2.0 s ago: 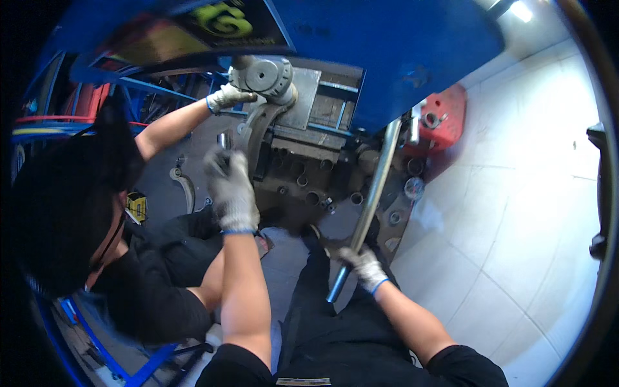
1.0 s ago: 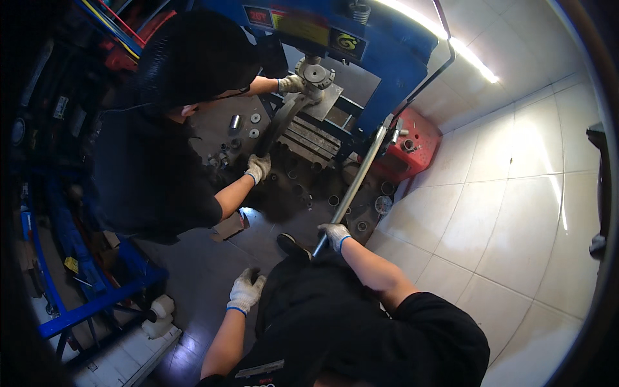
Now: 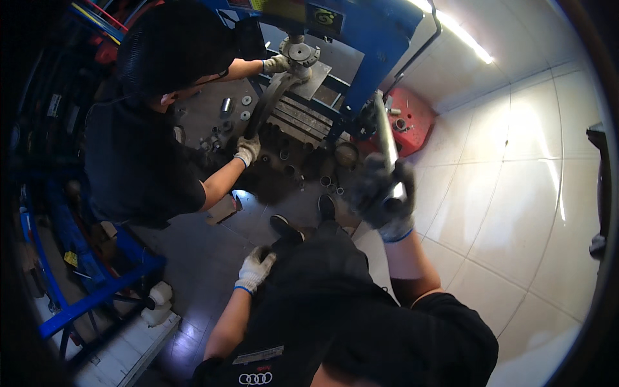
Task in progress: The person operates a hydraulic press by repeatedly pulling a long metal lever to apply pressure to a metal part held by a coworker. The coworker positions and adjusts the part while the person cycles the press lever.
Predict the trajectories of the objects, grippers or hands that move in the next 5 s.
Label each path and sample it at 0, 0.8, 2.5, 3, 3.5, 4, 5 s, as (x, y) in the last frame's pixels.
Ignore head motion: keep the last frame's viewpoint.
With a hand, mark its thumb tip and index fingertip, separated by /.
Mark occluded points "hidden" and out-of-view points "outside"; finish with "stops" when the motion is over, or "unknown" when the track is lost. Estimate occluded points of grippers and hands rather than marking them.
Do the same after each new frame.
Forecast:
long metal press lever: (388, 145) (359, 150) (341, 160) (394, 134) (338, 165) (352, 151) (339, 166)
left hand: (274, 256)/(267, 248) (264, 268)/(259, 265) (261, 273)/(256, 272) (260, 263)/(258, 262) (256, 269)/(253, 270) (257, 272)/(254, 271) (256, 277)/(252, 276)
right hand: (394, 175)/(374, 167) (328, 190)/(318, 181) (299, 215)/(298, 215) (384, 168)/(374, 174) (297, 211)/(298, 215) (303, 208)/(301, 213) (298, 221)/(298, 224)

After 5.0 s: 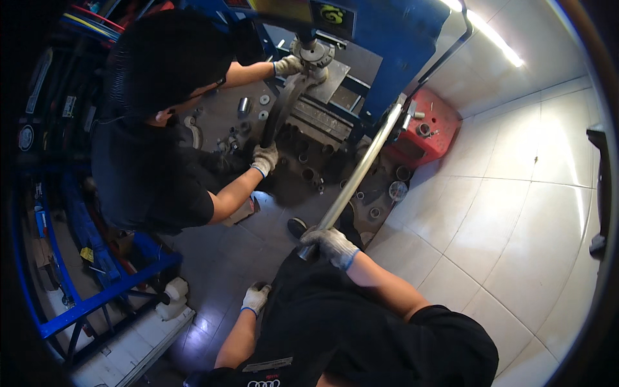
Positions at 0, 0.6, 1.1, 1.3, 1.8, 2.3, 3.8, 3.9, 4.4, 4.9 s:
long metal press lever: (356, 179) (411, 169) (354, 179) (385, 173) (365, 173) (400, 165) (359, 180) (368, 178) (365, 176) (407, 158)
left hand: (268, 285)/(265, 283) (268, 276)/(266, 274) (268, 282)/(265, 280) (277, 264)/(274, 261) (292, 267)/(287, 264) (293, 259)/(288, 257) (297, 244)/(288, 234) (303, 238)/(297, 224) (300, 248)/(300, 245) (276, 241)/(281, 241)
right hand: (311, 236)/(311, 239) (409, 204)/(395, 210) (312, 224)/(314, 231) (362, 208)/(350, 222) (322, 230)/(323, 234) (392, 213)/(373, 211) (327, 214)/(324, 221) (352, 202)/(342, 213) (328, 223)/(330, 227) (421, 189)/(400, 203)

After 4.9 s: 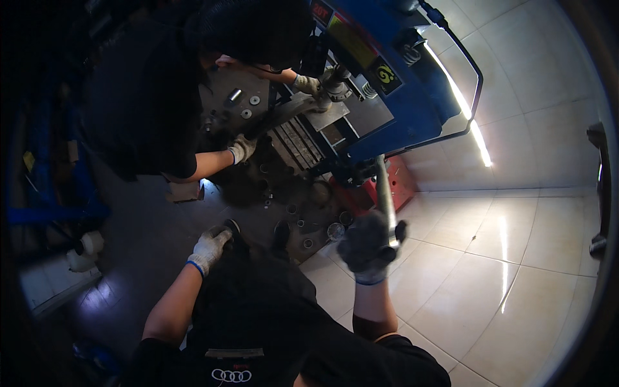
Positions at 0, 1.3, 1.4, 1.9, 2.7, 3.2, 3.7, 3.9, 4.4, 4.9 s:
long metal press lever: (385, 198) (342, 205) (338, 206) (326, 207) (360, 201) (332, 206) (327, 206) (324, 205) (324, 205) (321, 222)
left hand: (227, 232)/(230, 233) (291, 253)/(280, 234) (301, 265)/(281, 236) (271, 264)/(265, 251) (339, 257)/(334, 259) (286, 263)/(280, 251) (274, 261)/(267, 252) (271, 254)/(263, 249) (275, 260)/(269, 254) (262, 282)/(255, 267)
right hand: (387, 225)/(369, 229) (298, 242)/(291, 239) (286, 247)/(282, 243) (272, 240)/(275, 248) (337, 220)/(320, 218) (283, 237)/(284, 240) (275, 240)/(276, 239) (270, 239)/(274, 243) (286, 227)/(289, 233) (275, 245)/(273, 247)

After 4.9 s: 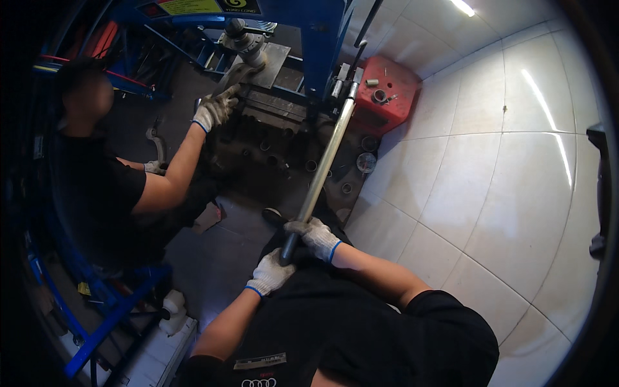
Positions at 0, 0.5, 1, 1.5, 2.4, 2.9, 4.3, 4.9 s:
long metal press lever: (323, 174) (332, 159) (338, 162) (336, 171) (345, 170) (334, 159) (338, 155) (339, 150)
left hand: (294, 265)/(284, 253) (314, 240)/(304, 228) (323, 251)/(316, 244) (324, 251)/(316, 251) (331, 276)/(337, 284) (314, 249)/(308, 251) (322, 241)/(314, 246) (315, 235)/(311, 235)
right hand: (287, 224)/(291, 225) (305, 193)/(306, 196) (304, 227)/(308, 225) (309, 225)/(312, 228) (340, 242)/(319, 247) (299, 228)/(302, 230) (309, 210)/(307, 217) (302, 214)/(307, 218)

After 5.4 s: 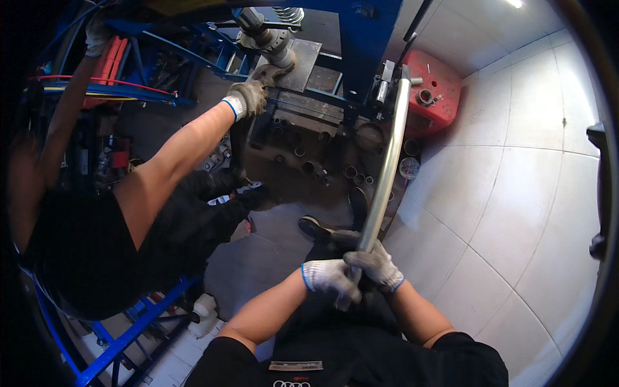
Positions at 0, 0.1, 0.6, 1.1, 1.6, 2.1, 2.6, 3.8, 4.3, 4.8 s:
long metal press lever: (384, 184) (384, 167) (393, 192) (392, 196) (383, 183) (382, 166) (395, 186) (388, 168) (387, 159) (401, 201)
left hand: (356, 291)/(359, 288) (358, 259)/(354, 256) (371, 297)/(376, 286) (372, 304)/(376, 303) (366, 281)/(357, 283) (352, 264)/(346, 260) (365, 310)/(372, 301) (353, 290)/(354, 294) (315, 268)/(316, 269) (250, 283)/(252, 283)
right hand: (349, 255)/(342, 236) (345, 236)/(350, 237) (361, 272)/(343, 255) (374, 277)/(347, 260) (356, 226)/(361, 211) (342, 246)/(338, 240) (360, 298)/(358, 262) (344, 264)/(345, 242) (353, 235)/(376, 211) (383, 265)/(375, 250)

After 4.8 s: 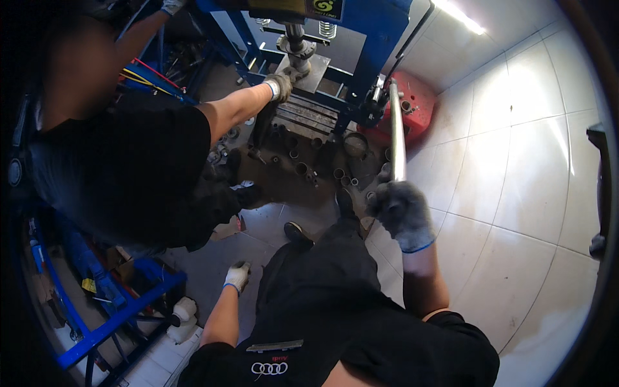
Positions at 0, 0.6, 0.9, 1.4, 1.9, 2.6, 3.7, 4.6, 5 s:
long metal press lever: (399, 147) (403, 158) (381, 161) (368, 159) (375, 156) (373, 159) (368, 161) (379, 160) (365, 162)
left hand: (250, 263)/(251, 264) (235, 287)/(236, 286) (234, 299)/(236, 299) (238, 292)/(240, 291) (244, 282)/(245, 279) (252, 284)/(251, 282) (244, 282)/(246, 282) (243, 279)/(243, 277) (249, 290)/(249, 289)
right hand: (391, 196)/(382, 188) (395, 192)/(384, 178) (361, 212)/(378, 192) (335, 224)/(334, 215) (343, 217)/(344, 208) (343, 219)/(343, 214) (339, 223)/(339, 218) (359, 220)/(352, 214) (334, 224)/(331, 218)

